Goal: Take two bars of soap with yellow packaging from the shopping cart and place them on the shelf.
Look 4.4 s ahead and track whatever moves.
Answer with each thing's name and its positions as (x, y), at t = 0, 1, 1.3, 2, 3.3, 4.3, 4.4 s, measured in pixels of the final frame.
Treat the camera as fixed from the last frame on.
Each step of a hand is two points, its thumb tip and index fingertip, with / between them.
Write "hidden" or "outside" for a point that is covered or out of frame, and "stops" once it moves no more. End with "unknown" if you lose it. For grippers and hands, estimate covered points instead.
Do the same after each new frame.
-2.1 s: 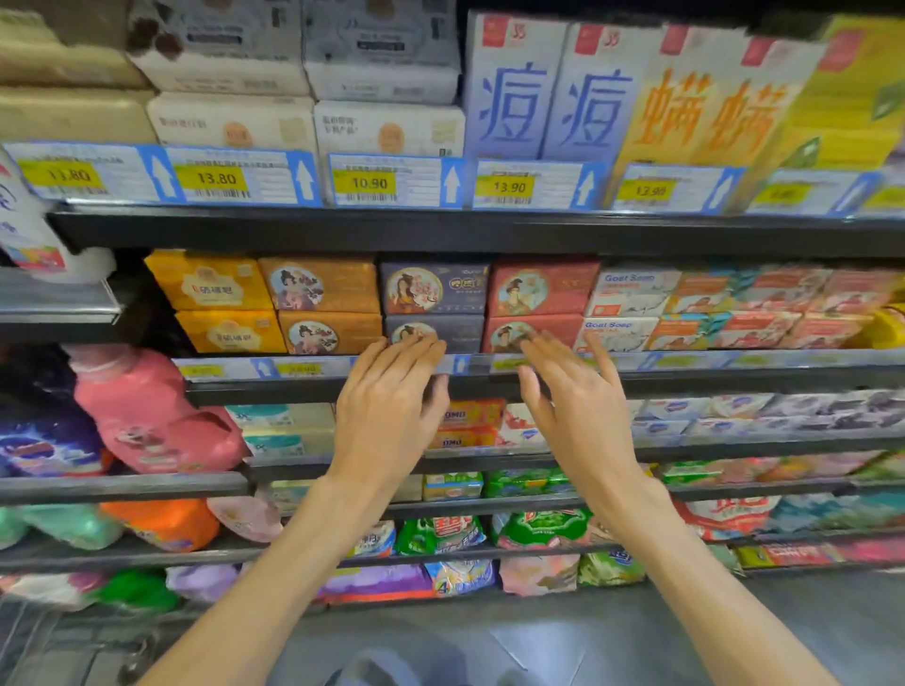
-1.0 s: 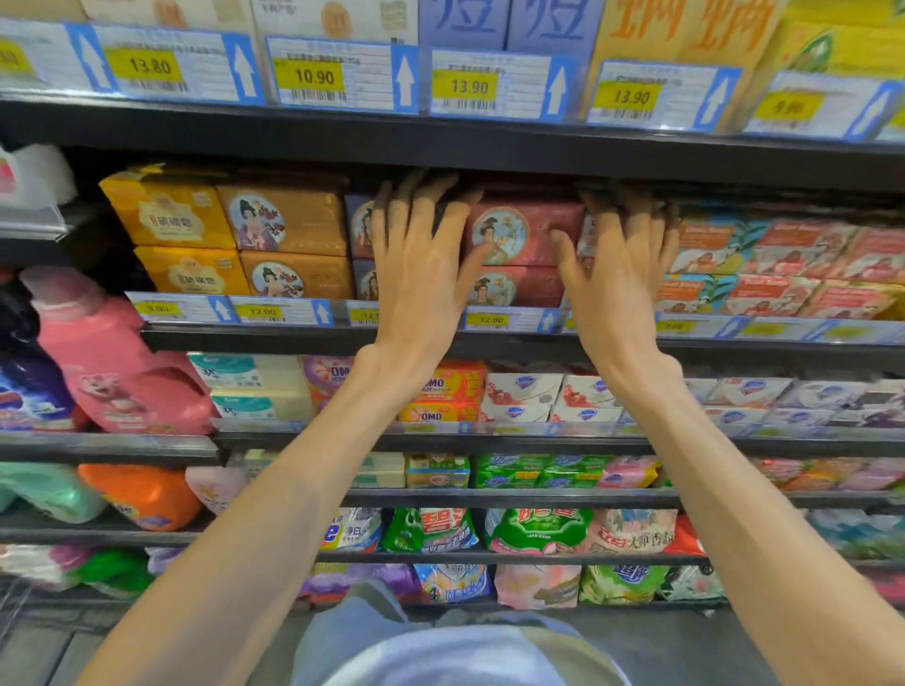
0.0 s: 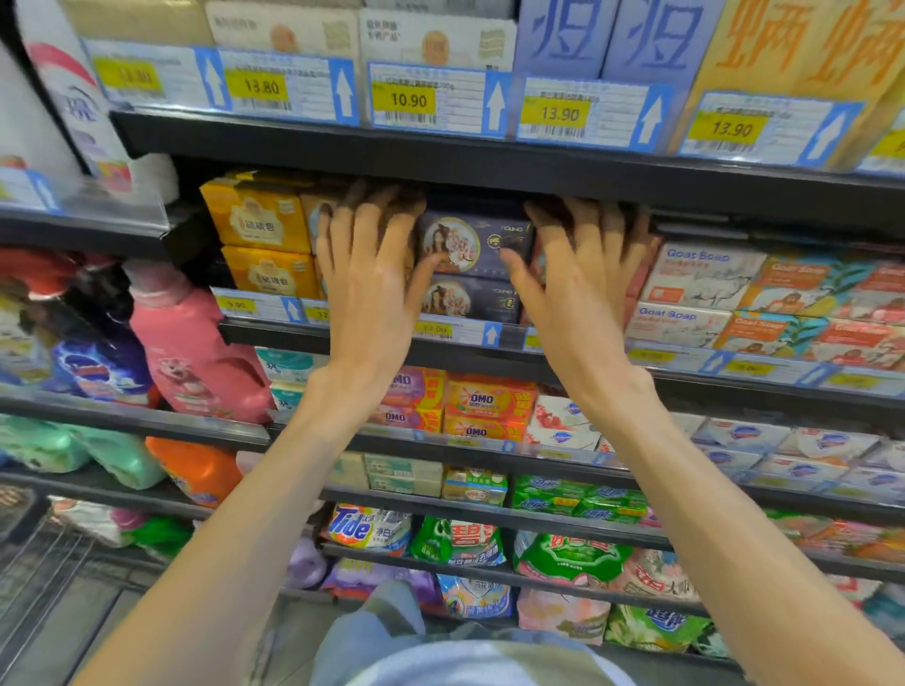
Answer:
left hand: (425, 250)/(404, 218) (427, 240)/(408, 209) (498, 308)/(502, 271) (696, 379)/(710, 338) (670, 274)/(668, 250) (762, 276)/(730, 261) (766, 276)/(732, 261)
right hand: (515, 246)/(540, 207) (520, 242)/(541, 206) (566, 304)/(580, 269) (779, 365)/(781, 345) (757, 269)/(756, 250) (859, 282)/(860, 267) (858, 282)/(857, 262)

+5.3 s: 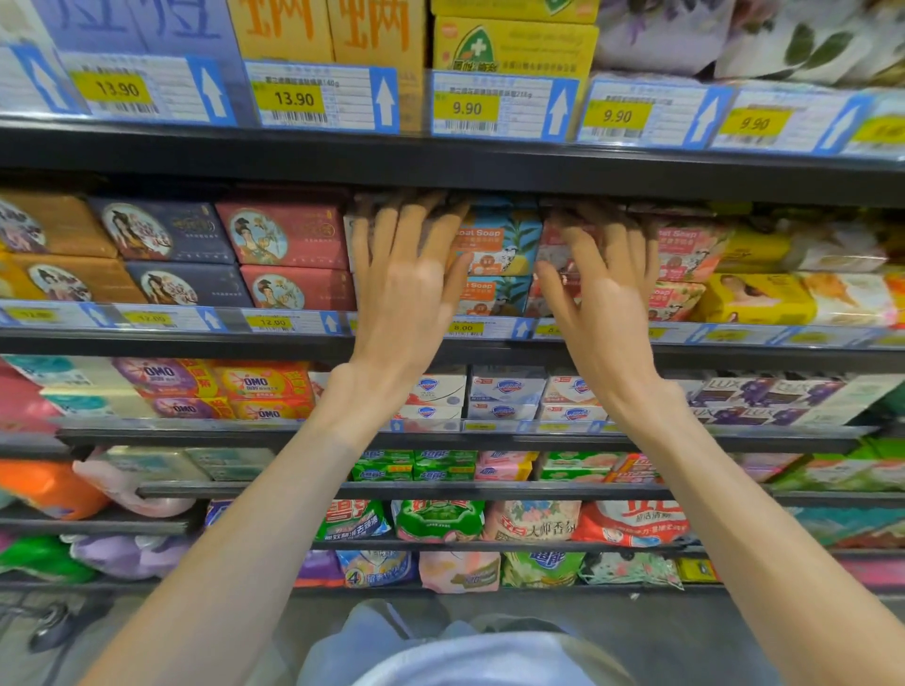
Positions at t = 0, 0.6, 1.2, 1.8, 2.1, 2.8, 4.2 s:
left hand: (460, 247)/(450, 209) (565, 337)/(574, 306) (594, 334)/(575, 315) (559, 255)/(557, 224) (544, 238)/(521, 241) (546, 240)/(527, 234) (640, 236)/(609, 247)
right hand: (555, 257)/(571, 236) (631, 327)/(635, 297) (668, 325)/(658, 307) (665, 270)/(665, 242) (638, 243)/(643, 237) (637, 232)/(628, 207) (731, 244)/(726, 236)

